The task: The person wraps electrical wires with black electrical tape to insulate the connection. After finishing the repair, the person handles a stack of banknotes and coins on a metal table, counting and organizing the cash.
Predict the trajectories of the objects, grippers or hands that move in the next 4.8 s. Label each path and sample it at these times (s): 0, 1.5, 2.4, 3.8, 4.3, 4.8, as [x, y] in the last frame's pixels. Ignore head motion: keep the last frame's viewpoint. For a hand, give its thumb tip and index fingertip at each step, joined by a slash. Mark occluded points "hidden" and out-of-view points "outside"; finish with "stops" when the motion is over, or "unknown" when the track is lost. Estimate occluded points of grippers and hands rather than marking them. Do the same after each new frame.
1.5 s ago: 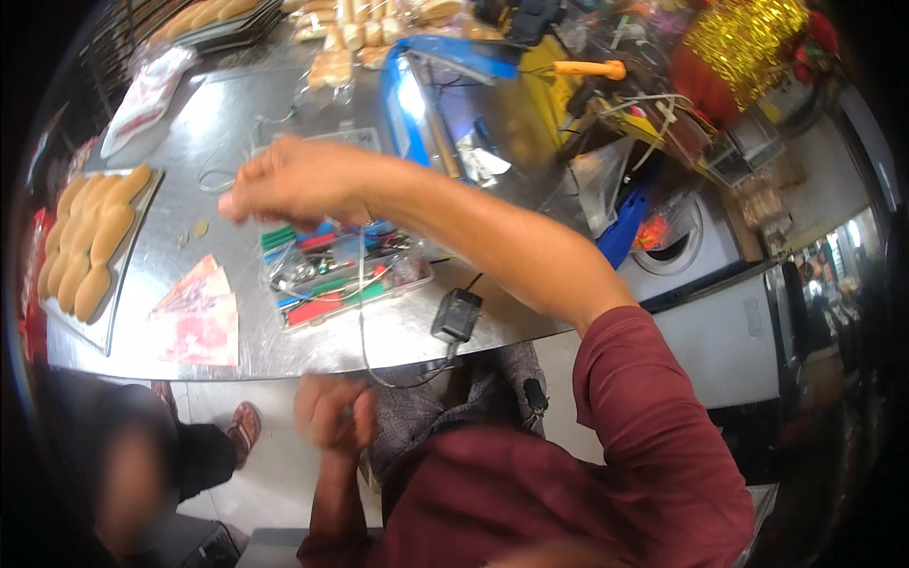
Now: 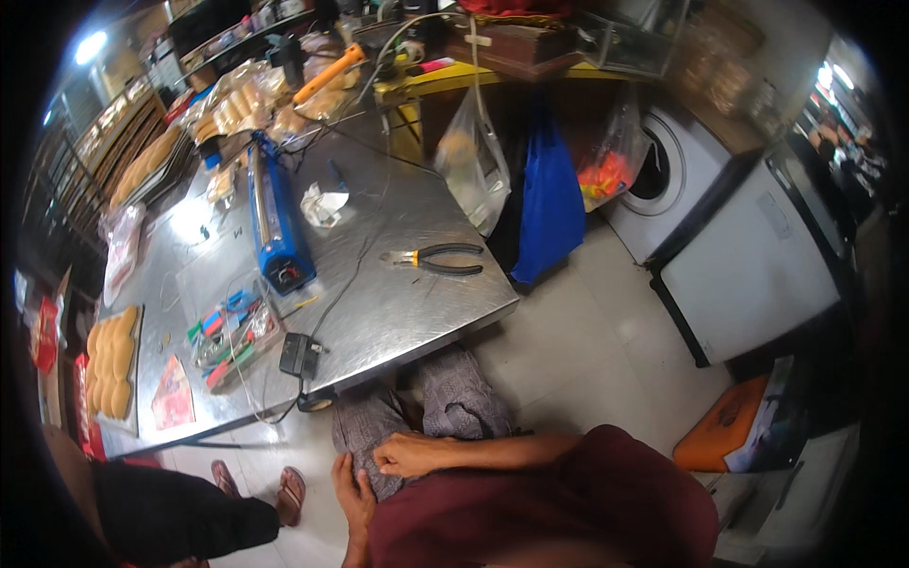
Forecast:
folded wad of blue and purple banknotes: hidden hidden hidden [328, 500] [375, 500] [367, 507]
left hand: [363, 468]/[348, 456] [380, 510]/[368, 499] [380, 480]/[375, 469] [334, 502]/[325, 486] [374, 502]/[369, 489] [375, 515]/[373, 497]
right hand: [382, 470]/[387, 465] [386, 504]/[386, 494] [377, 501]/[376, 492] [233, 407]/[231, 400] [177, 326]/[174, 316] [176, 348]/[171, 336]

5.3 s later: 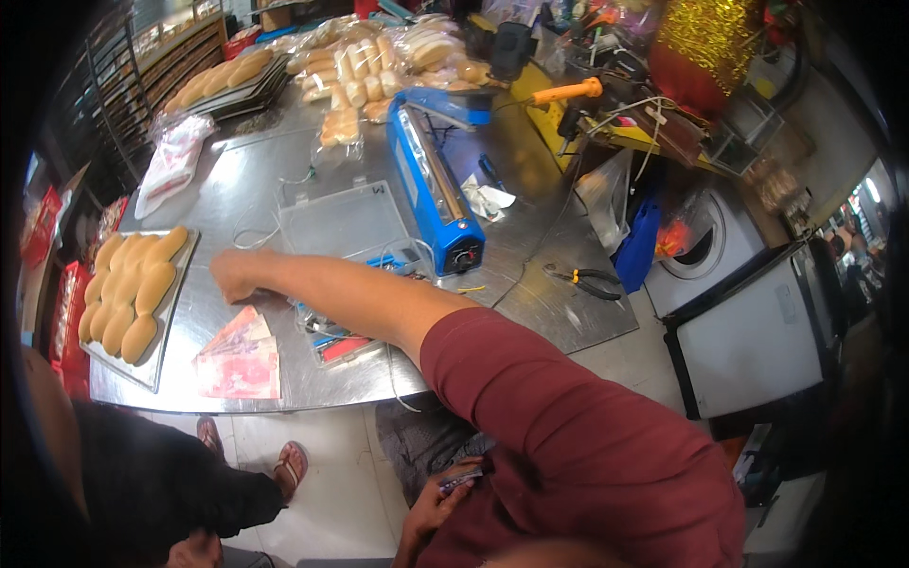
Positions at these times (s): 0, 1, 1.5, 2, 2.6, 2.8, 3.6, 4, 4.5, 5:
folded wad of blue and purple banknotes: [459, 481] [420, 383] [484, 328] [485, 300] [446, 309] [424, 322] [194, 514] [365, 425] [374, 403] [368, 434]
gold coin: hidden hidden hidden hidden hidden hidden hidden [401, 392] [385, 397] [370, 401]
left hand: [472, 478]/[478, 466] [439, 388]/[421, 357] [458, 317]/[475, 300] [459, 289]/[485, 277] [462, 325]/[468, 308] [439, 319]/[452, 319] [169, 508]/[187, 481] [386, 422]/[357, 380] [366, 408]/[352, 371] [358, 428]/[351, 393]
right hand: [233, 303]/[229, 291] [471, 406]/[459, 387] [516, 350]/[504, 313] [513, 319]/[503, 283] [467, 311]/[460, 296] [439, 302]/[440, 298] [373, 298]/[376, 360] [400, 293]/[346, 369] [387, 302]/[329, 371] [359, 355]/[332, 396]

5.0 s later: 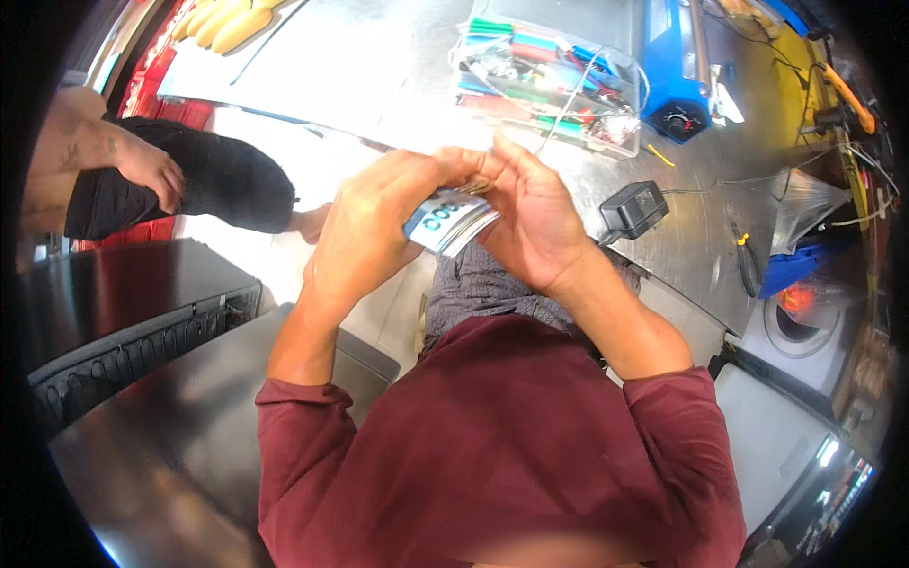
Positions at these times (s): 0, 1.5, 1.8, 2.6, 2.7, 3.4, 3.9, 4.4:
folded wad of blue and purple banknotes: [450, 222] [406, 186] [349, 184] hidden hidden hidden [319, 204] [298, 136]
gold coin: [479, 186] hidden [391, 172] hidden hidden hidden [312, 54] [355, 76]
small silver coins: hidden hidden [405, 204] hidden hidden hidden [301, 96] [347, 113]
left hand: [442, 207]/[465, 162] [403, 191]/[400, 145] [359, 185]/[351, 151] unknown
right hand: [501, 129]/[438, 154] [429, 162]/[407, 156] [397, 152]/[381, 163] [392, 176]/[384, 197] [395, 180]/[387, 199] [362, 163]/[358, 175] [316, 41]/[294, 55] [360, 61]/[333, 70]

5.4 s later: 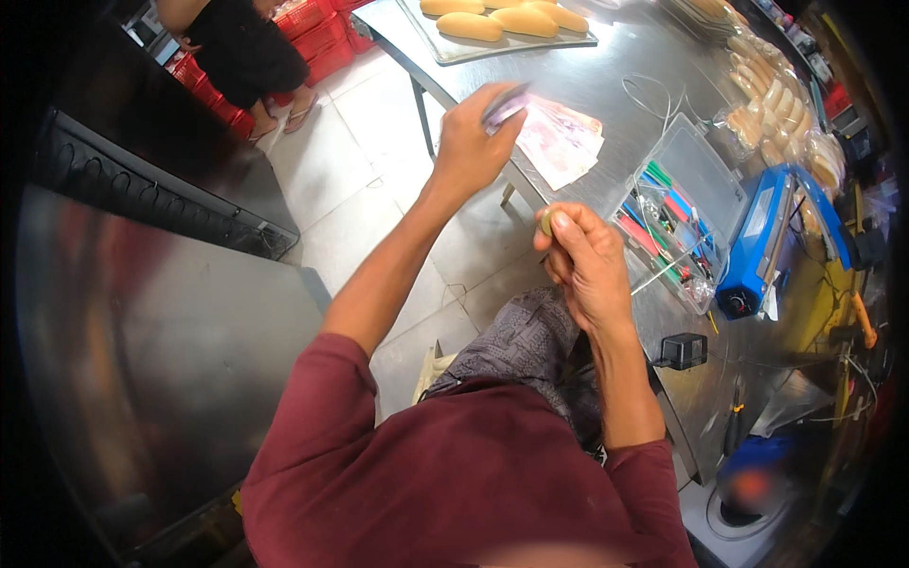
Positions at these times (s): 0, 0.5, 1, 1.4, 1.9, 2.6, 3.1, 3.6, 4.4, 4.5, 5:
folded wad of blue and purple banknotes: [504, 106] [561, 115] [565, 125] [569, 130] [566, 127] [562, 126] [568, 127] stops
gold coin: [548, 223] [619, 195] [591, 82] [564, 87] [567, 94] [538, 44] [541, 62] [543, 79] [539, 79] [538, 81] [531, 80]
left hand: [524, 115]/[520, 90] [543, 123]/[558, 102] [557, 134]/[568, 114] [555, 140]/[571, 117] stops
right hand: [558, 212]/[538, 216] [630, 201]/[619, 210] [598, 85]/[596, 93] [569, 87]/[568, 89] [573, 97]/[572, 102] [545, 58]/[547, 65] [543, 79]/[549, 81] [545, 86]/[559, 79] [547, 90]/[552, 82] [546, 89]/[551, 81] [535, 84]/[548, 85]

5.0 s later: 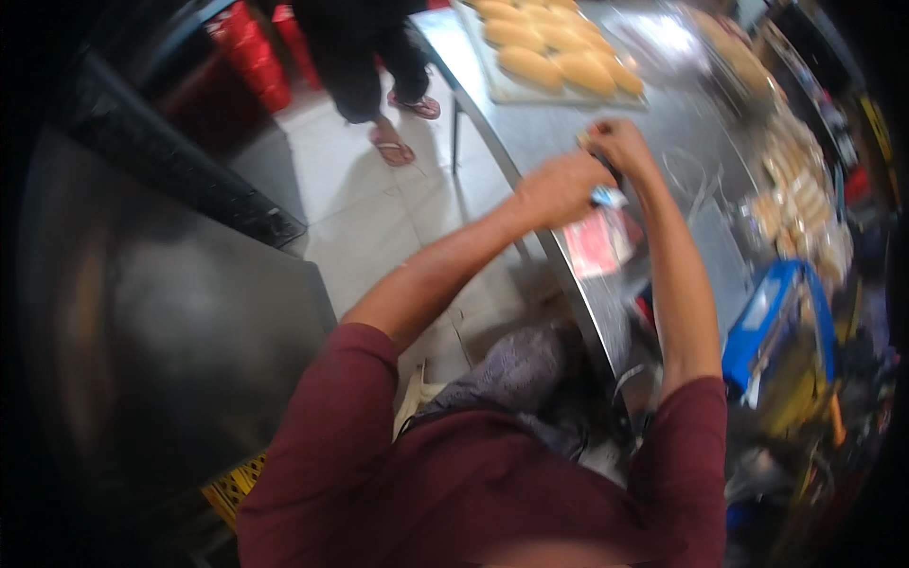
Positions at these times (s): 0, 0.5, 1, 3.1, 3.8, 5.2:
folded wad of blue and purple banknotes: [608, 197] [608, 198] [609, 200] [611, 197] [601, 184] [568, 202]
gold coin: [584, 139] [592, 149] [630, 189] stops
left hand: [592, 204]/[611, 190] [596, 205]/[614, 189] [596, 209]/[614, 193] [598, 200]/[611, 186] [592, 190]/[606, 175] [577, 215]/[590, 190]
right hand: [583, 139]/[594, 142] [594, 158]/[599, 147] [635, 199]/[640, 188] [513, 16]/[519, 32] [651, 195]/[659, 217] [608, 232]/[617, 219]

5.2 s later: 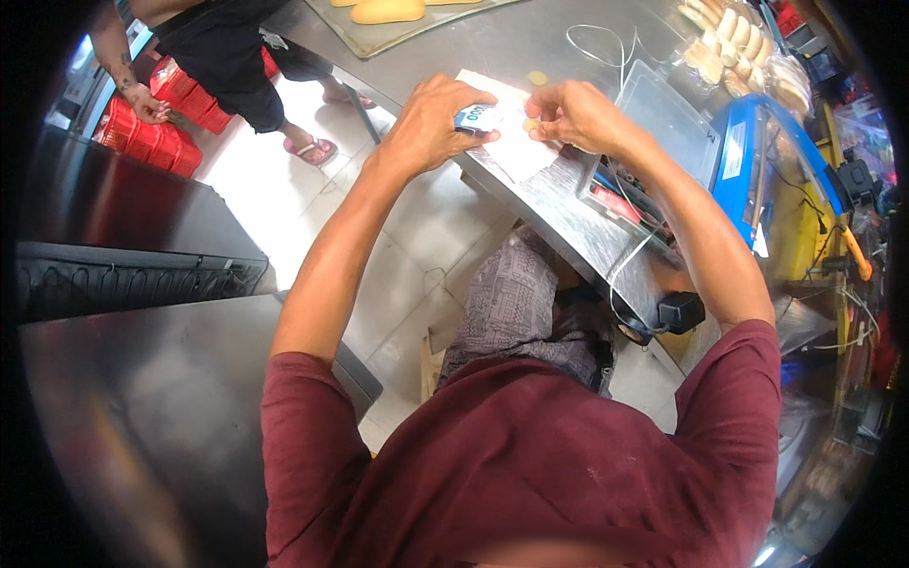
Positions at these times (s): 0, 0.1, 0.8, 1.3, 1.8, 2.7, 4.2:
folded wad of blue and purple banknotes: [476, 119] [471, 117] [468, 143] [479, 140] [477, 164] [462, 172] [467, 133]
fanned pink banknotes: [511, 135] [511, 135] [511, 135] [511, 135] [511, 135] [511, 135] [525, 123]
left hand: [491, 128]/[493, 97] [488, 129]/[491, 104] [491, 156]/[491, 124] [495, 149]/[496, 120] [487, 161]/[494, 137] [461, 167]/[484, 152] [489, 146]/[488, 127]
right hand: [534, 131]/[538, 114] [534, 129]/[541, 117] [552, 64]/[549, 81] [545, 90]/[547, 80] [548, 91]/[553, 86] [547, 93]/[553, 85] [546, 83]/[548, 82]

